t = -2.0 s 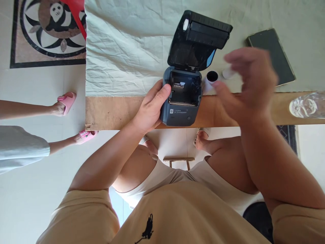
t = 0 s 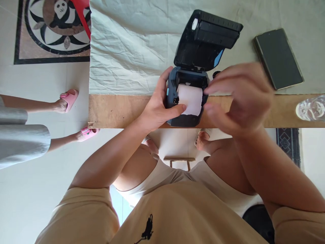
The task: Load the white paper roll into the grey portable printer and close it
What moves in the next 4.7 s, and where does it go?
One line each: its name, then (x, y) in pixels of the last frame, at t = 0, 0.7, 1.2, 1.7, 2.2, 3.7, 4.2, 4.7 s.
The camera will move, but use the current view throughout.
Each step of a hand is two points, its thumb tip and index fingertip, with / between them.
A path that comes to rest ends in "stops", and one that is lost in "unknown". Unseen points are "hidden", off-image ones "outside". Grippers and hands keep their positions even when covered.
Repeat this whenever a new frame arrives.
grey portable printer: (188, 91) (189, 97) (188, 98) (187, 94) (189, 98) (189, 91) (190, 91) (186, 91)
white paper roll with narrow core: (190, 97) (189, 115) (189, 114) (187, 109) (186, 114) (274, 65) (242, 69) (246, 66)
left hand: (188, 105)/(177, 69) (188, 103)/(184, 87) (189, 99)/(185, 90) (169, 79)/(184, 81) (172, 78)/(182, 92) (176, 79)/(188, 85) (175, 78)/(188, 84) (172, 82)/(182, 85)
right hand: (204, 105)/(203, 96) (195, 101)/(221, 115) (192, 104)/(217, 114) (191, 105)/(212, 115) (194, 109)/(216, 120) (252, 73)/(261, 66) (229, 80)/(244, 61) (207, 89)/(207, 76)

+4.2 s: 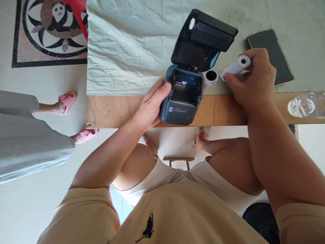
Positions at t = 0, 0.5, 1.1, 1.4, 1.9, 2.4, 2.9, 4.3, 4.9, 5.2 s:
grey portable printer: (184, 89) (181, 90) (180, 89) (180, 89) (180, 89) (181, 90) (177, 91) (179, 96) (178, 92) (180, 92)
thin white paper roll with wide black core: (210, 79) (209, 79) (210, 83) (208, 83) (210, 85) (206, 80) (175, 91) (177, 110) stops
left hand: (169, 78)/(182, 83) (166, 81)/(176, 84) (165, 80)/(176, 83) (165, 80)/(177, 84) (165, 79)/(177, 84) (177, 90)/(176, 84) (173, 92)/(175, 87) (175, 91)/(175, 88) (151, 73)/(173, 86) (159, 73)/(172, 86)
right hand: (223, 79)/(237, 60) (202, 88)/(202, 75) (203, 92)/(203, 79) (201, 93)/(201, 77) (202, 92)/(201, 76) (203, 94)/(202, 66) (184, 92)/(183, 99) (185, 106)/(188, 75) (183, 113)/(192, 66) (183, 112)/(197, 66)

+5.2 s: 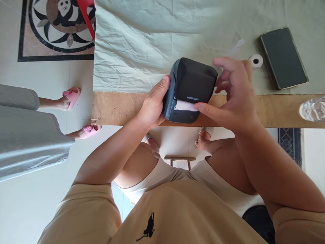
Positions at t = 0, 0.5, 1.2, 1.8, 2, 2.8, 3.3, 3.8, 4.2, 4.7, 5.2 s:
white paper roll with narrow core: (255, 62) (255, 62) (255, 62) (255, 62) (255, 62) (239, 73) (256, 64) (197, 78) (188, 86) (191, 94) (191, 108)
thin white paper roll with wide black core: (186, 106) (194, 91) (265, 59) (217, 77) stops
left hand: (169, 70)/(182, 84) (182, 82)/(187, 88) (179, 79)/(187, 84) (181, 76)/(188, 84) (181, 76)/(187, 84) (182, 77)/(189, 83) (181, 78)/(186, 85) (180, 81)/(185, 83) (179, 81)/(183, 85) (188, 99)/(181, 70) (186, 105)/(178, 73)
right hand: (192, 111)/(210, 64) (211, 75)/(221, 82) (242, 70)/(250, 61) (211, 89)/(217, 69) (244, 75)/(263, 44) (228, 82)/(235, 64) (242, 73)/(257, 41) (201, 84)/(189, 67) (204, 82)/(199, 93) (200, 101)/(201, 101) (228, 80)/(230, 103)

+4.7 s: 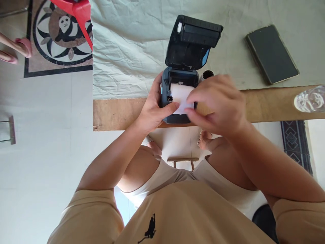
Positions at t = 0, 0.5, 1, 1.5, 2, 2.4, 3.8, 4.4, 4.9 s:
grey portable printer: (181, 88) (182, 94) (181, 96) (180, 93) (179, 93) (181, 93) (184, 90) (184, 90) (182, 88)
white paper roll with narrow core: (182, 96) (184, 109) (181, 111) (180, 106) (179, 106) (180, 107) (251, 61) (240, 66) (240, 66)
thin white paper roll with wide black core: (207, 77) (207, 77) (207, 77) (207, 77) (207, 77) (207, 77) (207, 77) (207, 77) (209, 84)
left hand: (180, 101)/(172, 74) (179, 106)/(170, 77) (180, 93)/(177, 91) (153, 73)/(176, 82) (154, 75)/(175, 85) (155, 73)/(176, 84) (168, 84)/(180, 87) (168, 83)/(179, 85) (166, 82)/(178, 83)
right hand: (191, 102)/(192, 102) (214, 81)/(221, 102) (182, 105)/(212, 111) (184, 104)/(205, 111) (183, 107)/(204, 113) (185, 108)/(208, 115) (226, 72)/(240, 65) (216, 84)/(225, 57) (205, 91)/(200, 75)

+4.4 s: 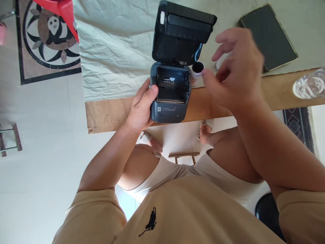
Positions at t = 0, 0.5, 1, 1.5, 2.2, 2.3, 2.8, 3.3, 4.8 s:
grey portable printer: (172, 85) (170, 84) (168, 85) (166, 88) (167, 89) (168, 88) (174, 86) (171, 92) (170, 93)
thin white paper roll with wide black core: (196, 72) (199, 77) (207, 77) (173, 81) (167, 94) (168, 95) (173, 96) (171, 109) (171, 108)
left hand: (153, 80)/(167, 80) (151, 78)/(166, 79) (152, 80)/(164, 81) (155, 85)/(165, 85) (164, 98)/(159, 73) (166, 101)/(158, 71) (168, 111)/(161, 68) (162, 103)/(160, 73) (152, 81)/(171, 82)
right hand: (206, 76)/(212, 46) (196, 85)/(190, 69) (202, 86)/(189, 57) (176, 88)/(172, 84) (168, 110)/(169, 109) (177, 104)/(176, 102) (201, 86)/(201, 93) (176, 104)/(178, 65) (179, 98)/(176, 66)

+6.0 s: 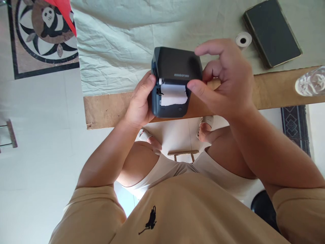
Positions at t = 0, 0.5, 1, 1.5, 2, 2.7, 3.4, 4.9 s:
grey portable printer: (175, 81) (175, 80) (173, 81) (174, 78) (173, 79) (173, 79) (171, 79) (173, 87)
white paper roll with narrow core: (243, 41) (243, 41) (243, 41) (243, 41) (243, 41) (230, 54) (184, 75) (178, 102)
thin white paper roll with wide black core: (173, 94) (178, 86) (187, 81) (220, 55) (204, 61) (200, 63) stops
left hand: (150, 71)/(167, 73) (158, 77)/(169, 75) (152, 70)/(169, 77) (157, 70)/(168, 74) (156, 70)/(171, 70) (154, 71)/(169, 73) (161, 73)/(169, 76) (170, 102)/(162, 66)
right hand: (186, 89)/(193, 60) (185, 73)/(187, 79) (197, 85)/(188, 66) (210, 63)/(212, 56) (194, 70)/(199, 54) (218, 65)/(227, 34) (190, 84)/(176, 68) (186, 82)/(208, 97)

